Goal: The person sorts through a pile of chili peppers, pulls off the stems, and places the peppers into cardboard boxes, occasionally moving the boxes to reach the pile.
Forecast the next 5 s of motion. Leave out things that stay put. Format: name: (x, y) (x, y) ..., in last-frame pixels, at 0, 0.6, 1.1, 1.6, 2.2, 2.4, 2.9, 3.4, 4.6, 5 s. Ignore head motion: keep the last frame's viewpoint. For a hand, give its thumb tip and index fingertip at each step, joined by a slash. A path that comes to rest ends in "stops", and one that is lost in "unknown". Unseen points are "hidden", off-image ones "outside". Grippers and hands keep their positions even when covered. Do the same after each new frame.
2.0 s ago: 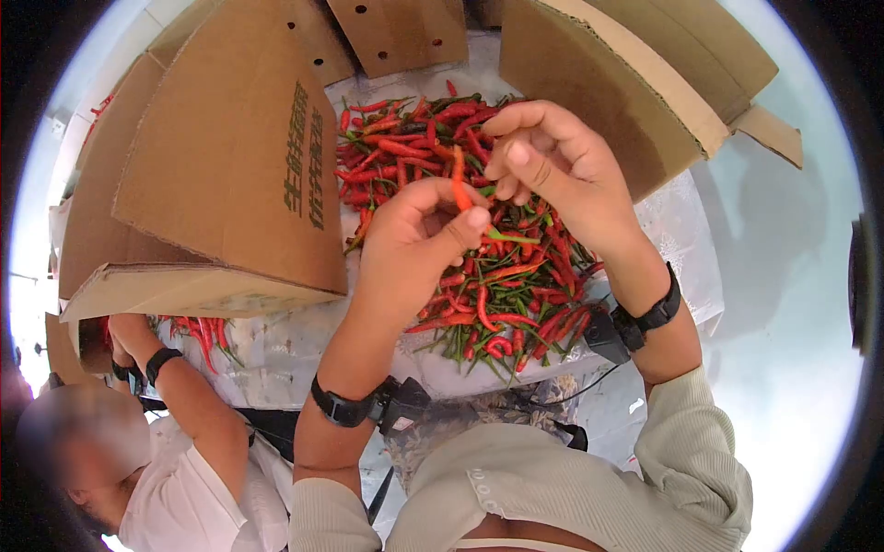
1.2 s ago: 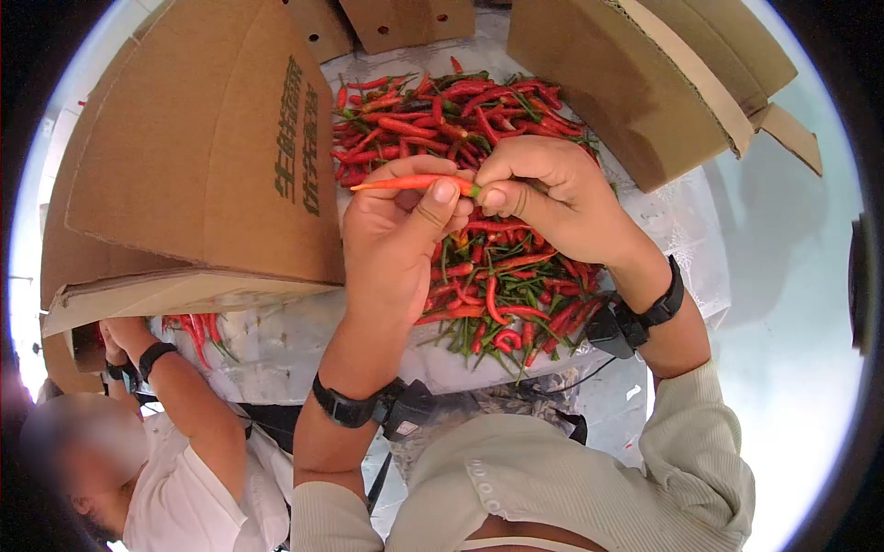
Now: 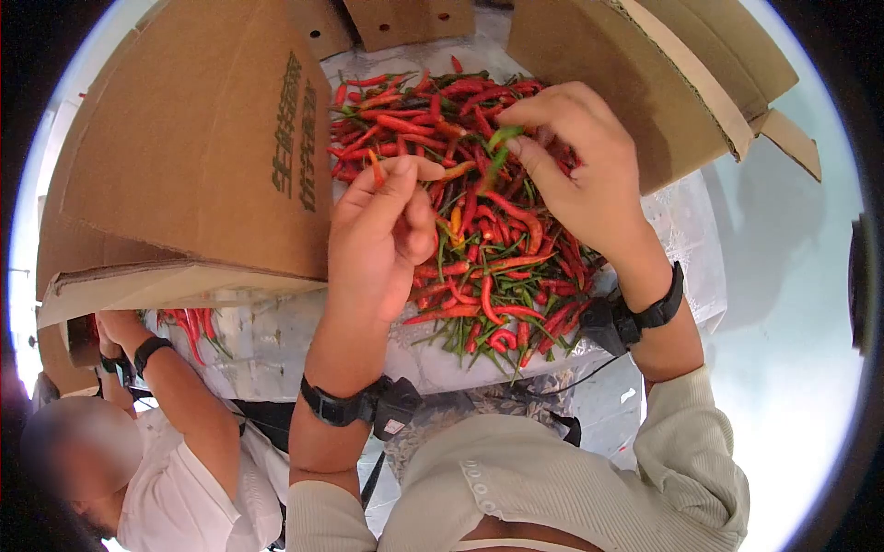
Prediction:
slender orange-red chili pepper: (377, 170) (394, 193) (390, 197) hidden hidden hidden (384, 191) (397, 188) (403, 174) (416, 157)
curved green chili pepper: (499, 146) (467, 239) (454, 228) (476, 239) hidden hidden hidden hidden hidden hidden
red chili pepper: hidden hidden hidden hidden hidden hidden hidden (423, 160) (434, 177) (468, 220)
left hand: (406, 164)/(428, 168) (449, 191)/(448, 177) (443, 184)/(439, 174) (426, 193)/(434, 195) (401, 187)/(412, 201) (397, 184)/(411, 198) (393, 173)/(408, 166) (430, 183)/(437, 163) (438, 187)/(431, 140) (433, 177)/(425, 151)
right hand: (525, 146)/(517, 128) (487, 185)/(484, 167) (505, 169)/(519, 159) (516, 255)/(520, 215) unknown

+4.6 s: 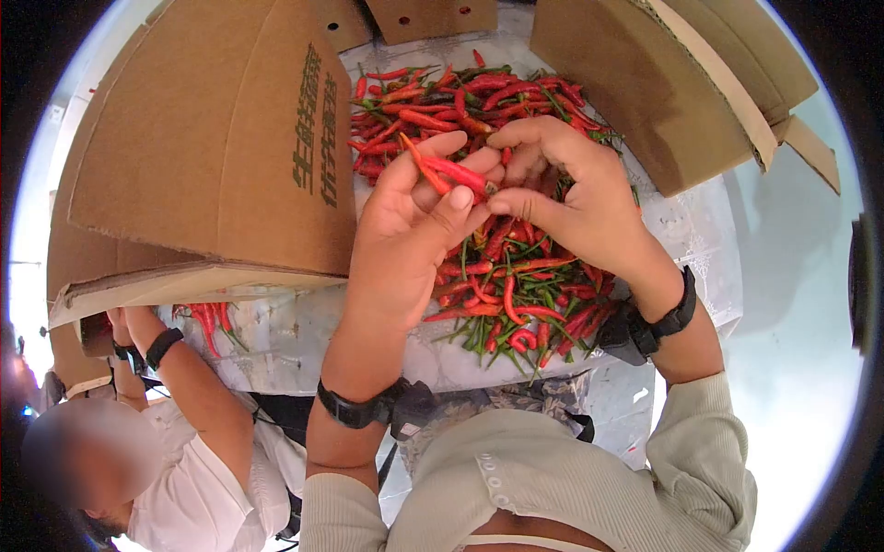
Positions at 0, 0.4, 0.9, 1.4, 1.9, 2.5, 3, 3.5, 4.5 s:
slender orange-red chili pepper: (428, 171) (441, 154) (246, 348) (141, 538) hidden hidden hidden hidden hidden
red chili pepper: (460, 175) (493, 219) hidden hidden hidden hidden hidden hidden hidden
small yellow chili pepper: (478, 225) (478, 225) (478, 225) (478, 225) (478, 225) (478, 225) (485, 217) (493, 208) (465, 226)
bunch of red chili peppers: hidden hidden hidden hidden (480, 128) (409, 182) (392, 175) (382, 179) (441, 215)
left hand: (465, 185)/(456, 136) (459, 175)/(450, 147) (483, 190)/(487, 181) (140, 453)/(130, 434) (413, 331)/(415, 293) (443, 181)/(439, 173) (425, 167)/(423, 159) (418, 172)/(418, 168) (489, 211)/(470, 188)
right hand: (502, 193)/(505, 147) (513, 180)/(515, 150) (512, 201)/(509, 171) (521, 159)/(539, 152) (503, 177)/(513, 165) (501, 148)/(513, 147) (509, 235)/(497, 226) (514, 211)/(505, 193) (519, 207)/(528, 197)

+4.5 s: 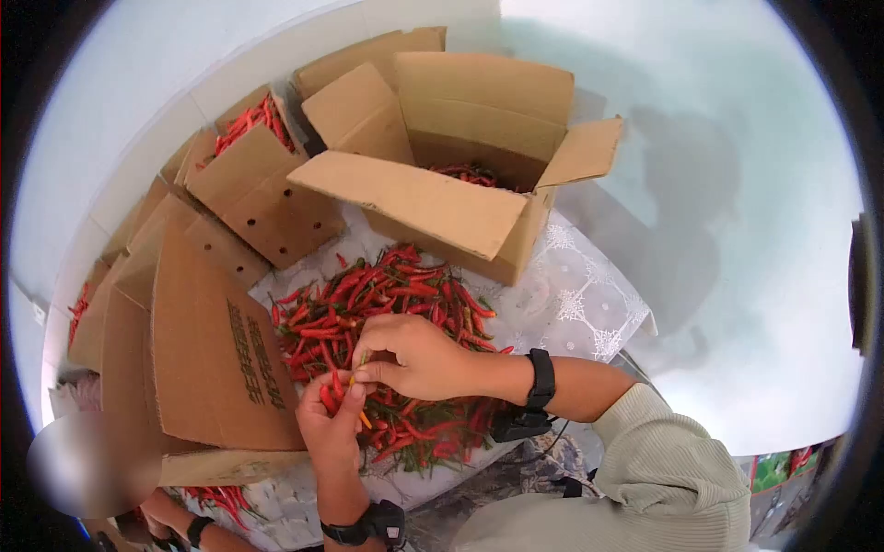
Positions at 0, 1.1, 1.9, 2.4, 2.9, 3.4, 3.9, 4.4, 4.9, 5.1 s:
small yellow chili pepper: (358, 393) (343, 308) (349, 214) stops
bunch of red chili peppers: (333, 395) (296, 389) (316, 393) (299, 393) (332, 396) (335, 390) (340, 403) (337, 386) (303, 388) (302, 392)
short red chili pepper: hidden hidden hidden (402, 307) (362, 404) (365, 398) (367, 365) hidden hidden hidden
left hand: (356, 382)/(346, 371) (308, 380)/(313, 380) (320, 380)/(326, 381) (305, 379)/(317, 377) (353, 384)/(358, 377) (340, 382)/(370, 378) (317, 372)/(362, 355) (360, 378)/(366, 375) (319, 377)/(330, 376) (321, 374)/(328, 373)
right hand: (363, 375)/(367, 367) (348, 297)/(352, 303) (381, 279)/(384, 264) (396, 295)/(396, 289) (353, 370)/(367, 371) (353, 356)/(370, 371) (363, 332)/(378, 343) (366, 371)/(366, 365) (411, 404)/(405, 393) (396, 374)/(397, 362)

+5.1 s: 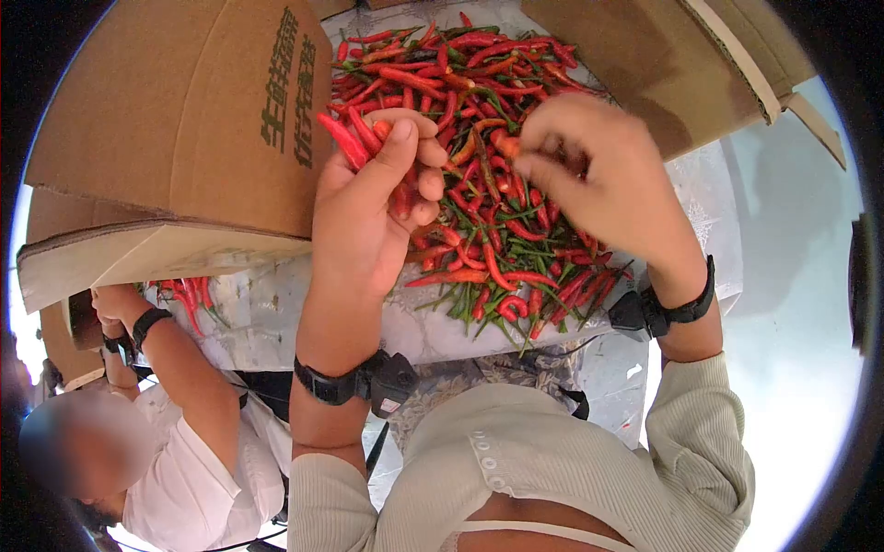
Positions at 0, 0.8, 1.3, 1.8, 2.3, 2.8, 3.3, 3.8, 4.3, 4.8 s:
bunch of red chili peppers: (362, 144) (391, 143) (423, 159) (413, 154) (365, 140) (320, 142) (371, 148) (356, 148) (346, 141) (406, 150)
left hand: (416, 121)/(425, 127) (454, 142)/(456, 140) (487, 174)/(492, 168) (461, 158)/(470, 159) (417, 132)/(419, 135) (370, 116)/(373, 125) (412, 123)/(440, 144) (373, 134)/(394, 116) (388, 116)/(381, 107) (471, 149)/(447, 124)
right hand: (527, 178)/(540, 162) (547, 88)/(538, 93) (499, 153)/(507, 162) (527, 130)/(540, 124) (504, 223)/(496, 201) (472, 230)/(477, 205) (483, 132)/(494, 105) (509, 139)/(506, 120) (494, 180)/(486, 163) (488, 138)/(486, 117)

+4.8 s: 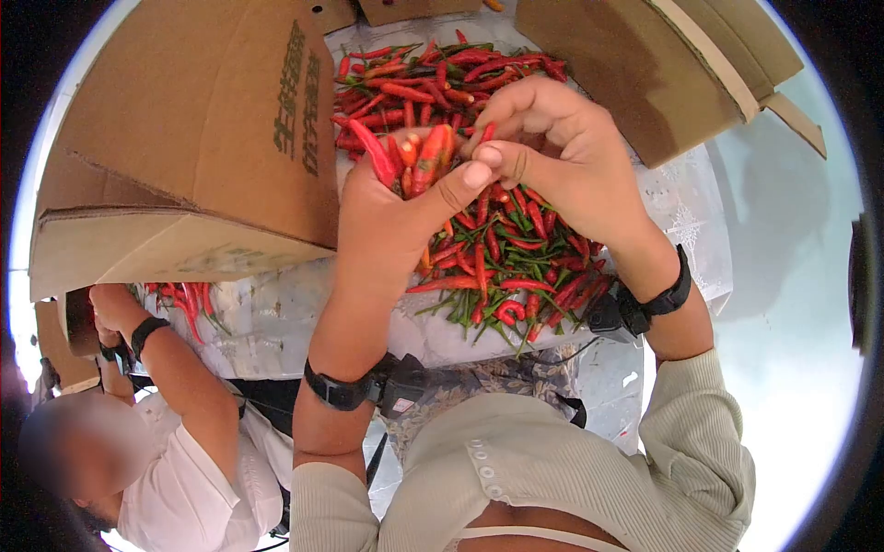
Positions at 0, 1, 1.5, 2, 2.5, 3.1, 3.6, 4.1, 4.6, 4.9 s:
bunch of red chili peppers: (410, 159) (403, 156) (427, 171) (381, 149) (381, 155) (423, 167) (422, 167) (397, 148) (421, 162) (428, 168)
left hand: (471, 157)/(448, 135) (457, 161)/(448, 155) (485, 180)/(472, 173) (424, 141)/(424, 140) (430, 147)/(420, 137) (481, 172)/(455, 163) (474, 175)/(454, 167) (448, 153)/(432, 134) (474, 181)/(457, 155) (478, 183)/(458, 167)
right hand: (486, 147)/(484, 128) (515, 144)/(514, 148) (500, 166)/(503, 157) (536, 165)/(527, 138) (488, 194)/(491, 173) (505, 157)/(494, 146) (502, 169)/(505, 161) (503, 154)/(506, 135) (502, 170)/(498, 160) (502, 182)/(512, 171)

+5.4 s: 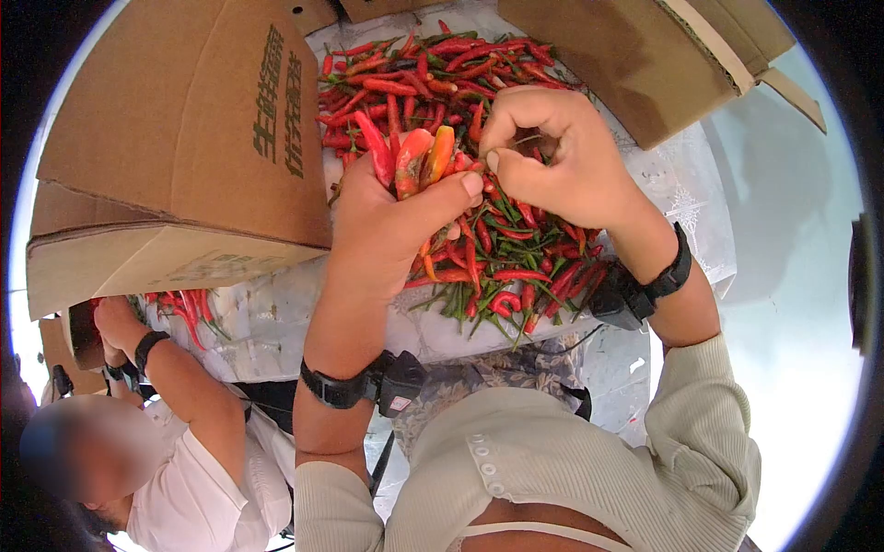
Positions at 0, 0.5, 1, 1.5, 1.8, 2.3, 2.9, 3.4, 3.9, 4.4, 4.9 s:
bunch of red chili peppers: (412, 160) (401, 174) (355, 150) (406, 168) (408, 176) (323, 150) (305, 150) (366, 167) (394, 170) (391, 183) (377, 185)
green-brown chili pepper: hidden hidden hidden hidden hidden hidden (464, 166) (464, 147) (494, 149) hidden hidden
left hand: (473, 177)/(455, 157) (469, 194)/(458, 175) (392, 136)/(396, 129) (463, 185)/(446, 173) (465, 197)/(451, 178) (356, 124)/(373, 104) (338, 118)/(337, 112) (434, 146)/(396, 118) (441, 163)/(411, 136) (462, 199)/(436, 161) (458, 206)/(432, 150)
right hand: (494, 164)/(499, 164) (492, 169)/(481, 188) (491, 230)/(486, 213) (486, 180)/(494, 165) (494, 192)/(496, 181) (451, 161)/(455, 150) (507, 182)/(485, 160) (485, 147)/(460, 144) (483, 159)/(475, 142) unknown

